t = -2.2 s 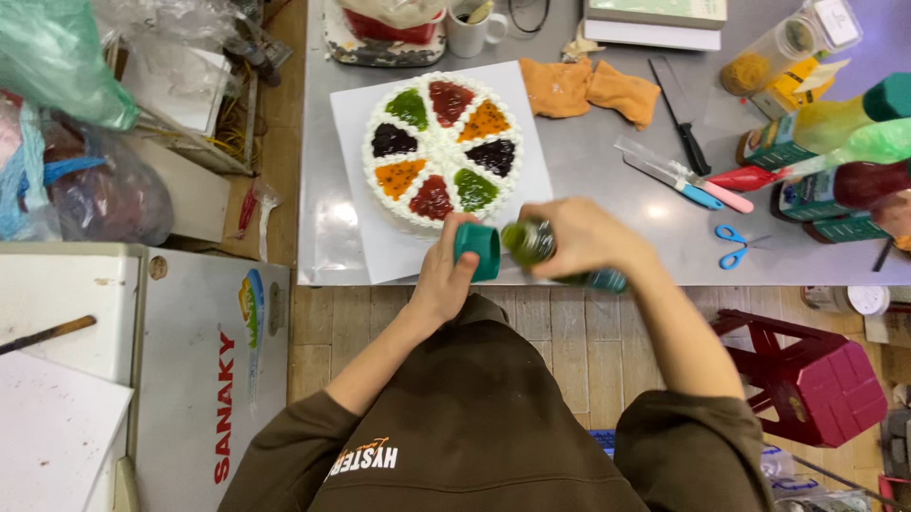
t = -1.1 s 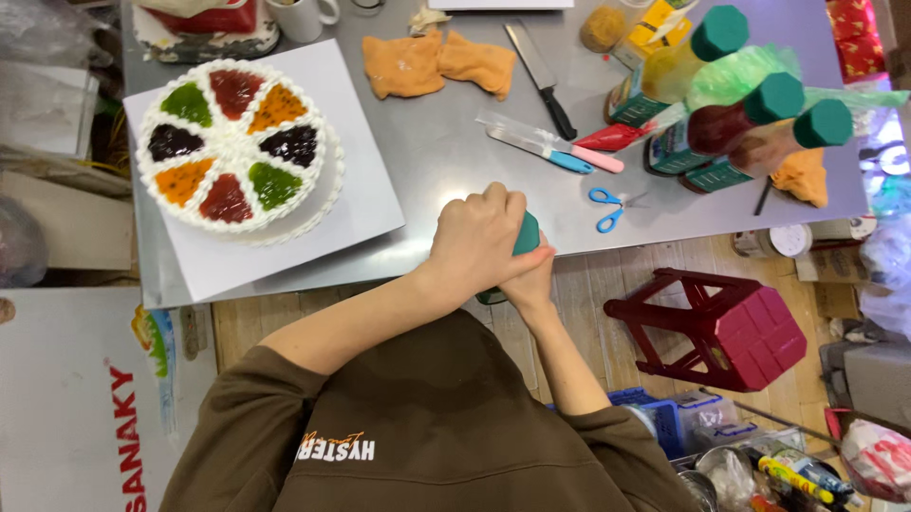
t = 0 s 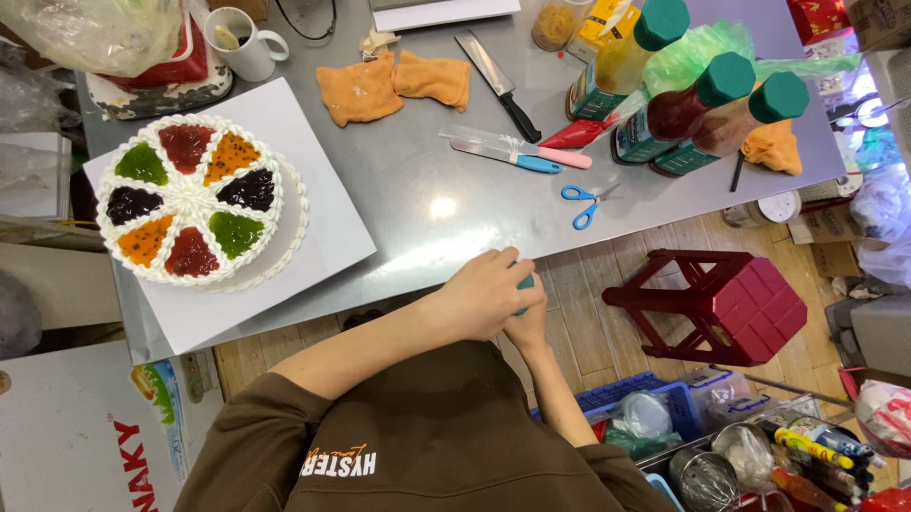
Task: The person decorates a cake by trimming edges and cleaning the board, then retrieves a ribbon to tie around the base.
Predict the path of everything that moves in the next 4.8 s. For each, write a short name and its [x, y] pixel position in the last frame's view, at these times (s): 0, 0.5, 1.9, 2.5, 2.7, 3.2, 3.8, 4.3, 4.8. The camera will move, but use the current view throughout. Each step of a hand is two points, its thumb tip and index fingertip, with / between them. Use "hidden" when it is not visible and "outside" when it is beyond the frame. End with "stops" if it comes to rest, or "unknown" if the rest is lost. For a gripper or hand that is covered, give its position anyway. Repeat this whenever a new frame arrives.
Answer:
teal bottle cap: [522, 287] [545, 287] [770, 132] [785, 155] [785, 155] [785, 155] [785, 155] hidden hidden
orange cloth: [431, 80] [431, 80] [431, 80] [451, 74] [447, 73] [483, 193] [377, 343] [321, 414] [349, 389]
left hand: [502, 314]/[537, 296] [509, 320]/[535, 296] [451, 327]/[444, 293] [446, 344]/[430, 316] [444, 350]/[426, 324] [459, 285]/[441, 233] [425, 369]/[431, 332] [336, 361]/[366, 354] [354, 391]/[362, 354]
right hand: [487, 296]/[503, 273] [491, 297]/[508, 275] [702, 158]/[766, 153] [462, 109]/[461, 70] [457, 93]/[460, 66] [511, 217]/[490, 218] [425, 351]/[432, 306] [419, 336]/[431, 301] [436, 335]/[432, 334]

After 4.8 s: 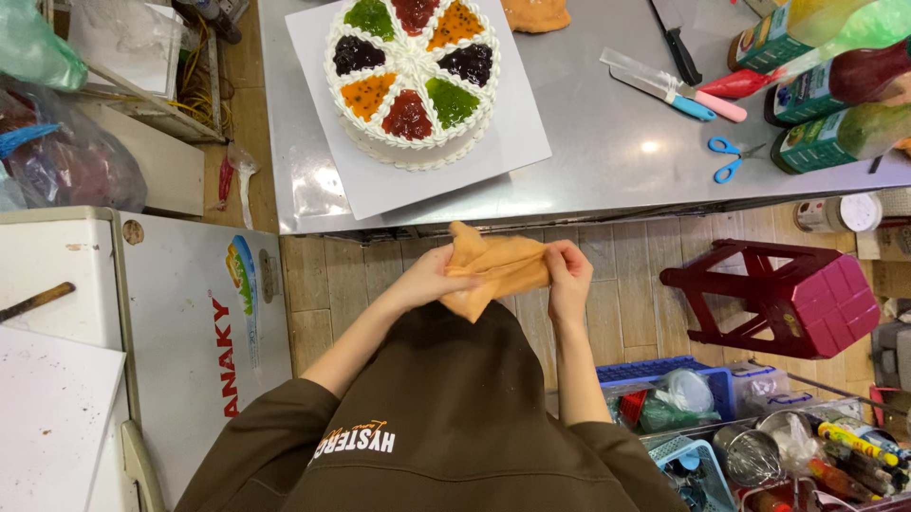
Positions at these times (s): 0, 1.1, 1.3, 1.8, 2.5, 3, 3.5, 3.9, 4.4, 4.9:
orange cloth: [494, 267] [538, 142] [518, 155] [541, 139] [538, 201] [482, 181] [543, 182] [468, 216] [529, 194] [447, 244]
fruit-topped cake on white board: [413, 71] [413, 71] [427, 67] [426, 66] [429, 73] [420, 59] [429, 54] [400, 60] stops
left hand: [474, 281]/[479, 252] [363, 206]/[347, 179] [380, 208]/[374, 189] [377, 205]/[369, 183] [365, 202]/[337, 188] [399, 209]/[359, 175] [346, 197]/[345, 184] [414, 229]/[416, 213] [357, 213]/[347, 196] [339, 206]/[347, 196]
right hand: [545, 252]/[537, 252] [536, 145]/[535, 130] [514, 176]/[506, 155] [543, 151]/[532, 141] [519, 204]/[513, 200] [455, 193]/[462, 194] [530, 187]/[520, 189] [443, 222]/[434, 201] [490, 182]/[495, 170] [437, 241]/[434, 237]

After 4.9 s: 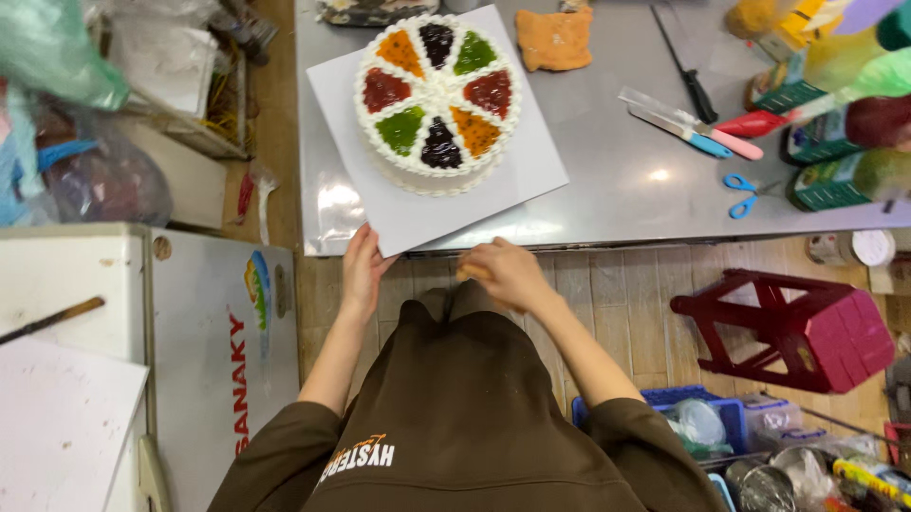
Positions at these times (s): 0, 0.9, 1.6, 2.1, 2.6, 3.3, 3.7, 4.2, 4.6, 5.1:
orange cloth: [475, 270] [581, 181] stops
fruit-topped cake on white board: [437, 100] [438, 89] [438, 89] [438, 89] [432, 116] [411, 100] stops
blue-handled scissors: [749, 193] [749, 193] [647, 184] [642, 175] [673, 72] [479, 46] [457, 49] [451, 43] stops
left hand: [370, 231]/[376, 220] [487, 232]/[498, 226] [564, 210]/[572, 214] [512, 228]/[522, 224] [358, 255]/[385, 232] [341, 196]/[350, 188] stops
right hand: [468, 269]/[465, 265] [664, 183]/[673, 165] [624, 210]/[627, 204] [630, 190]/[632, 178] [666, 96]/[684, 69] [498, 62]/[494, 26] [476, 67]/[471, 36] [471, 61]/[464, 34] stops

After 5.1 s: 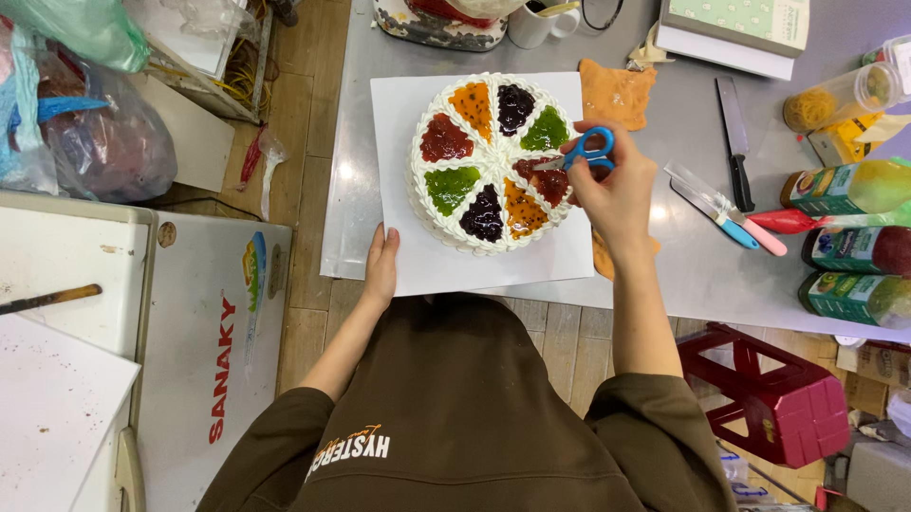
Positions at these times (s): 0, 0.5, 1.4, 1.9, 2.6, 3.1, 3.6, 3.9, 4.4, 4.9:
blue-handled scissors: [578, 155] [597, 162] [629, 163] [524, 134] [497, 126] [498, 124] [508, 124] [505, 122] [494, 112] [480, 106]
right hand: [577, 157]/[578, 129] [598, 163]/[598, 133] [629, 167]/[636, 138] [524, 128]/[522, 102] [497, 120]/[493, 95] [497, 118]/[494, 94] [506, 121]/[503, 100] [504, 118]/[502, 95] [495, 105]/[490, 79] [479, 103]/[474, 78]

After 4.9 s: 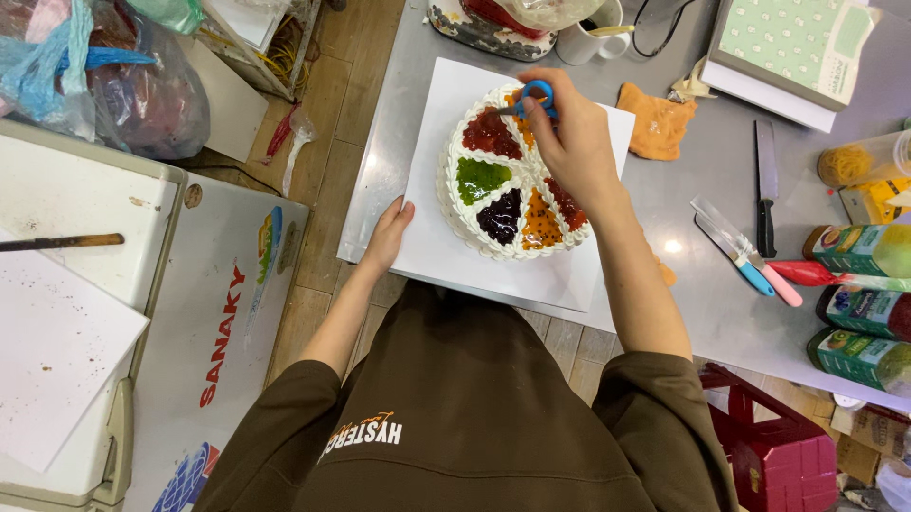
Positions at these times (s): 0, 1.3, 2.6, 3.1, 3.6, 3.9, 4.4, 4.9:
blue-handled scissors: [528, 104] [628, 120] [613, 128] [605, 129] [602, 128] [613, 123] [620, 105] [611, 92]
right hand: [527, 101]/[526, 76] [622, 121]/[634, 94] [606, 129]/[614, 110] [597, 135]/[602, 113] [598, 131]/[605, 115] [609, 127]/[614, 108] [615, 106]/[621, 85] [611, 88]/[617, 70]

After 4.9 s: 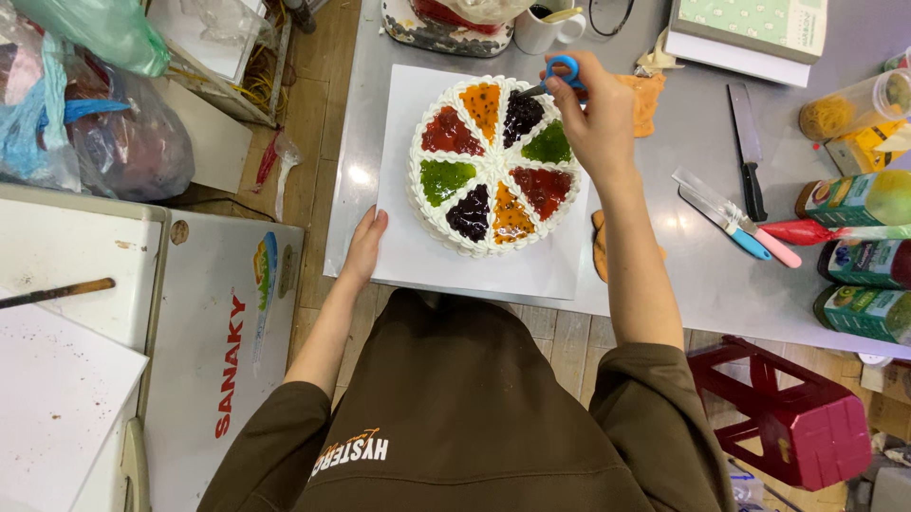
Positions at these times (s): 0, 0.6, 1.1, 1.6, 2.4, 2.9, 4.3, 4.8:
blue-handled scissors: [551, 81] [557, 77] [580, 84] [585, 88] [526, 177] [530, 162] [498, 197] [491, 202]
right hand: [550, 78]/[553, 58] [555, 75]/[558, 55] [576, 81]/[580, 64] [581, 84]/[584, 68] [526, 177]/[523, 159] [531, 162]/[530, 145] [495, 203]/[492, 185] [490, 206]/[487, 191]

